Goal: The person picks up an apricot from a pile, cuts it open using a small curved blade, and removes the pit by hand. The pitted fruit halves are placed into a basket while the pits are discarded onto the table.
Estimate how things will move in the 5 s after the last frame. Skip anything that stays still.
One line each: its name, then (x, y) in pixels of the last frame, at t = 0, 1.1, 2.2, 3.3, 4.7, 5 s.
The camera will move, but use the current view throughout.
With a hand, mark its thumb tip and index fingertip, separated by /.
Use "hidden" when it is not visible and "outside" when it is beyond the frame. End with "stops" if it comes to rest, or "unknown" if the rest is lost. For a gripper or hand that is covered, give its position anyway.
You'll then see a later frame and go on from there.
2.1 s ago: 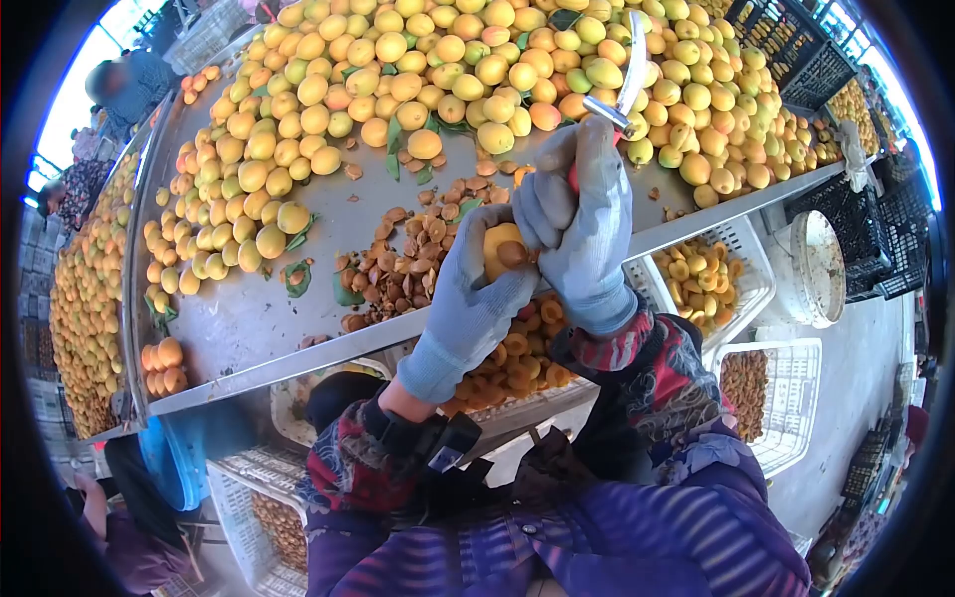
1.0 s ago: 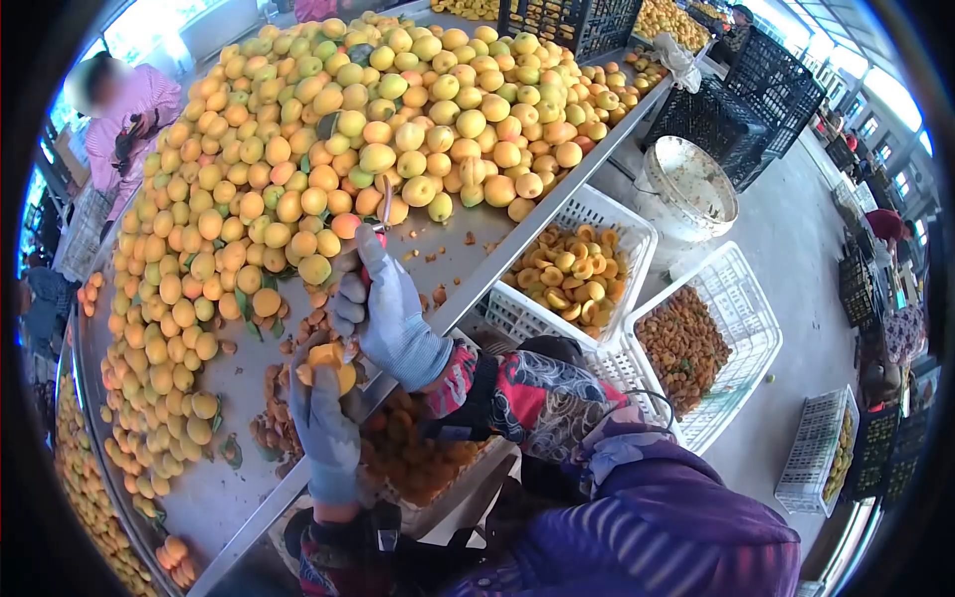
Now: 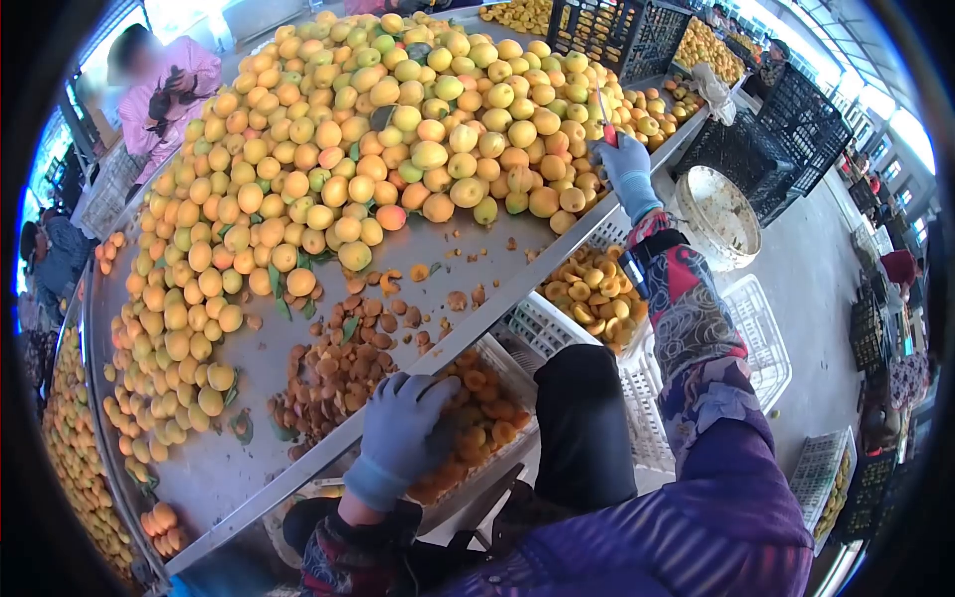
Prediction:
curved knife with red handle: (607, 125) (335, 299) (336, 375) (337, 369) (340, 368) (329, 373)
yellow-orange apricot: hidden (313, 341) (290, 369) (284, 362) (280, 361) (270, 365)
left hand: (452, 417)/(458, 385) (302, 361)/(304, 314) (289, 391)/(290, 334) (293, 385)/(289, 343) (287, 379)/(277, 335) (272, 378)/(255, 330)
right hand: (587, 142)/(594, 149) (334, 369)/(312, 312) (346, 393)/(355, 403) (341, 383)/(361, 395) (347, 386)/(352, 382) (339, 395)/(357, 396)

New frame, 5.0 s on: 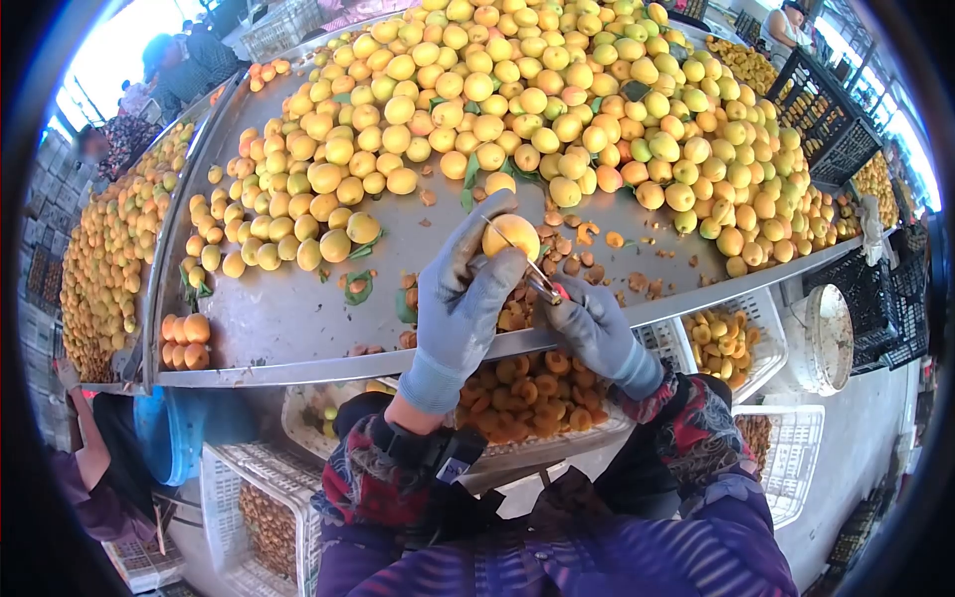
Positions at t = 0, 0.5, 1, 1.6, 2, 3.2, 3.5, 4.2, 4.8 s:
curved knife with red handle: (543, 282) (588, 233) (603, 247) (580, 313) (724, 193) (651, 212) (670, 210) (578, 294) (615, 164)
yellow-orange apricot: (510, 242) (566, 271) (554, 274) (516, 263) (567, 293) (576, 288) (572, 292) (576, 340) hidden
left hand: (518, 254)/(503, 201) (568, 288)/(554, 220) (523, 246)/(559, 246) (492, 249)/(517, 229) (577, 314)/(585, 256) (590, 317)/(572, 250) (577, 279)/(581, 253) (547, 281)/(565, 263) (564, 276)/(569, 263)
right hand: (552, 307)/(550, 317) (587, 266)/(564, 242) (578, 274)/(561, 264) (593, 342)/(576, 325) (692, 201)/(656, 219) (660, 198)/(625, 220) (676, 195)/(642, 211) (570, 326)/(577, 298) (616, 190)/(627, 178)

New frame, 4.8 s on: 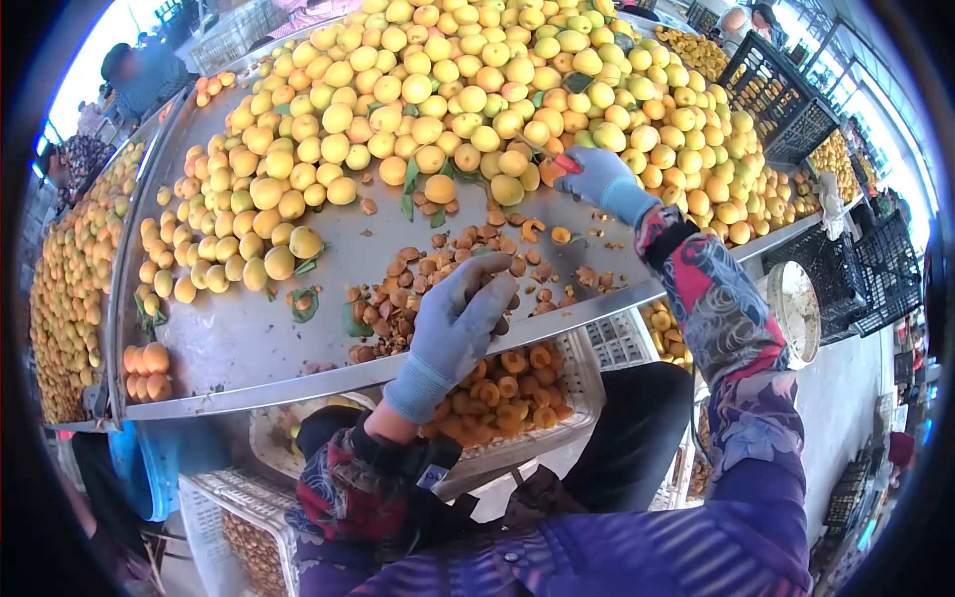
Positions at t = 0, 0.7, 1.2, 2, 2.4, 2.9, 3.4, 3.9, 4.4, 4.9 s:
curved knife with red handle: (558, 158) (529, 198) (505, 218) (493, 246) (526, 215) (505, 237) (482, 277) (484, 276) (478, 280) (475, 280)
red-blushed apricot with a blemish: (554, 172) (516, 235) (460, 242) (461, 246) (452, 243) (453, 244) (445, 238) (449, 242) (444, 240) (443, 249)
left hand: (504, 279)/(510, 264) (490, 267)/(475, 212) (473, 267)/(454, 203) (475, 271)/(470, 222) (470, 266)/(453, 212) (461, 268)/(453, 211) (448, 264)/(444, 200) (459, 265)/(454, 206) (450, 257)/(436, 205) (457, 270)/(435, 207)
right hand: (559, 185)/(571, 171) (531, 215)/(523, 249) (525, 228)/(495, 264) (521, 261)/(493, 299) (550, 222)/(518, 259) (531, 252)/(495, 289) (514, 276)/(481, 318) (499, 285)/(482, 327) (498, 287)/(472, 317) (487, 292)/(478, 318)

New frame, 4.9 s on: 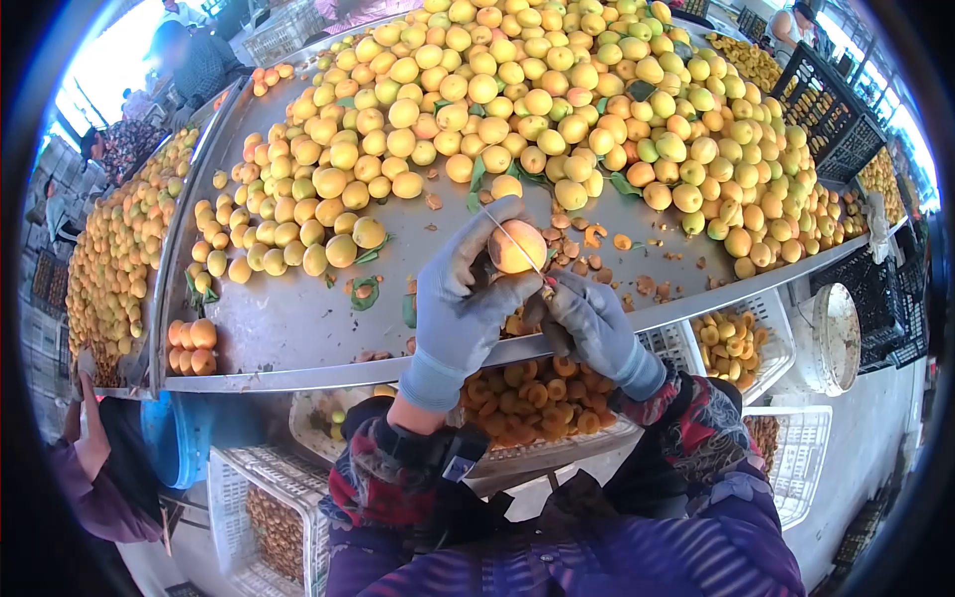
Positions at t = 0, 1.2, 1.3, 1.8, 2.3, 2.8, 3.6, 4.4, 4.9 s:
curved knife with red handle: (545, 281) (557, 266) (587, 243) (598, 234) (654, 205) (592, 375) (553, 233) (560, 235) (609, 198)
red-blushed apricot with a blemish: (516, 248) (505, 232) (516, 240) (568, 263) (537, 270) (520, 256) (548, 263) (563, 288) (573, 304)
left hand: (530, 270)/(511, 207) (511, 261)/(496, 213) (514, 262)/(511, 219) (533, 281)/(535, 243) (509, 254)/(547, 237) (494, 257)/(525, 232) (538, 268)/(548, 236) (555, 256)/(558, 231) (568, 298)/(582, 275)
right hand: (556, 293)/(543, 318) (566, 312)/(554, 317) (575, 289)/(570, 266) (577, 291)/(563, 257) (668, 224)/(627, 252) (598, 420)/(603, 380) (559, 278)/(577, 239) (570, 274)/(577, 242) (600, 227)/(609, 227)

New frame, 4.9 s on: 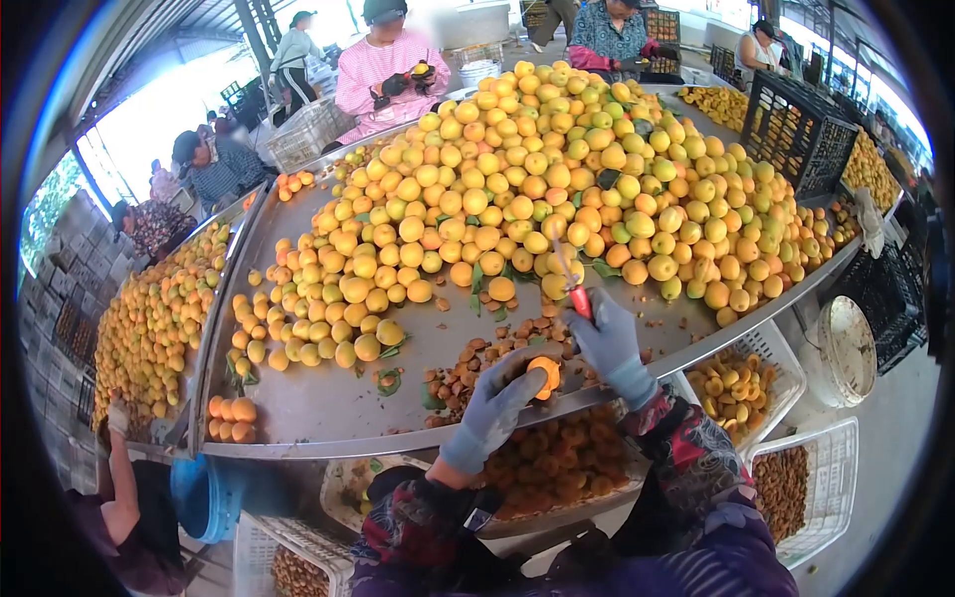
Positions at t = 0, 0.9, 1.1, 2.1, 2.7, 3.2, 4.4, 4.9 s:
curved knife with red handle: (575, 287) (593, 278) (590, 281) (564, 311) (583, 296) (556, 312) (529, 333) (552, 308)
yellow apricot: hidden hidden hidden (357, 290) (401, 275) (505, 309) (506, 330) (497, 314)
left hand: (537, 371)/(551, 353) (557, 424)/(569, 389) (538, 399)/(544, 368) (363, 308)/(353, 276) (388, 271)/(395, 257) (485, 301)/(511, 291) (499, 320)/(507, 313) (484, 319)/(494, 288)
right hand: (569, 312)/(579, 311) (587, 306)/(590, 303) (582, 307)/(583, 302) (564, 333)/(578, 329) (576, 321)/(578, 319) (570, 326)/(548, 334) (529, 353)/(519, 348) (569, 324)/(555, 347)

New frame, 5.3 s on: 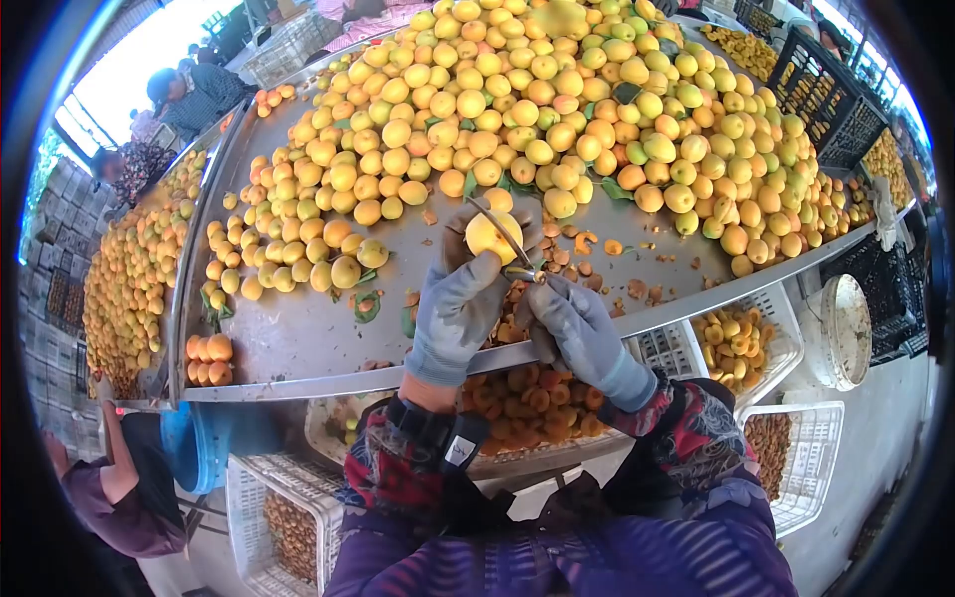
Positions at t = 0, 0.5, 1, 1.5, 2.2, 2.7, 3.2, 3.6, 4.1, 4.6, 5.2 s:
curved knife with red handle: (528, 272) (530, 274) (530, 278) (532, 275) (535, 276) (531, 279) (528, 286) (571, 234) (562, 244) (604, 218) (612, 230)
yellow apricot: (494, 237) (493, 242) (499, 246) (496, 241) (499, 246) (491, 247) (487, 243) (551, 274) (541, 295) (516, 281) (523, 282)
left hand: (488, 254)/(490, 200) (491, 261)/(494, 206) (497, 259)/(516, 225) (489, 263)/(509, 226) (510, 273)/(492, 213) (498, 257)/(485, 211) (485, 261)/(477, 217) (551, 284)/(549, 243) (531, 277)/(543, 255) (479, 268)/(534, 262) (492, 262)/(526, 269)
right hand: (537, 290)/(531, 319) (537, 295)/(530, 315) (528, 297)/(521, 290) (536, 295)/(523, 292) (538, 300)/(532, 297) (530, 302)/(533, 302) (529, 310)/(529, 294) (553, 277)/(548, 240) (544, 283)/(547, 257) (619, 239)/(576, 275) (631, 251)/(591, 283)

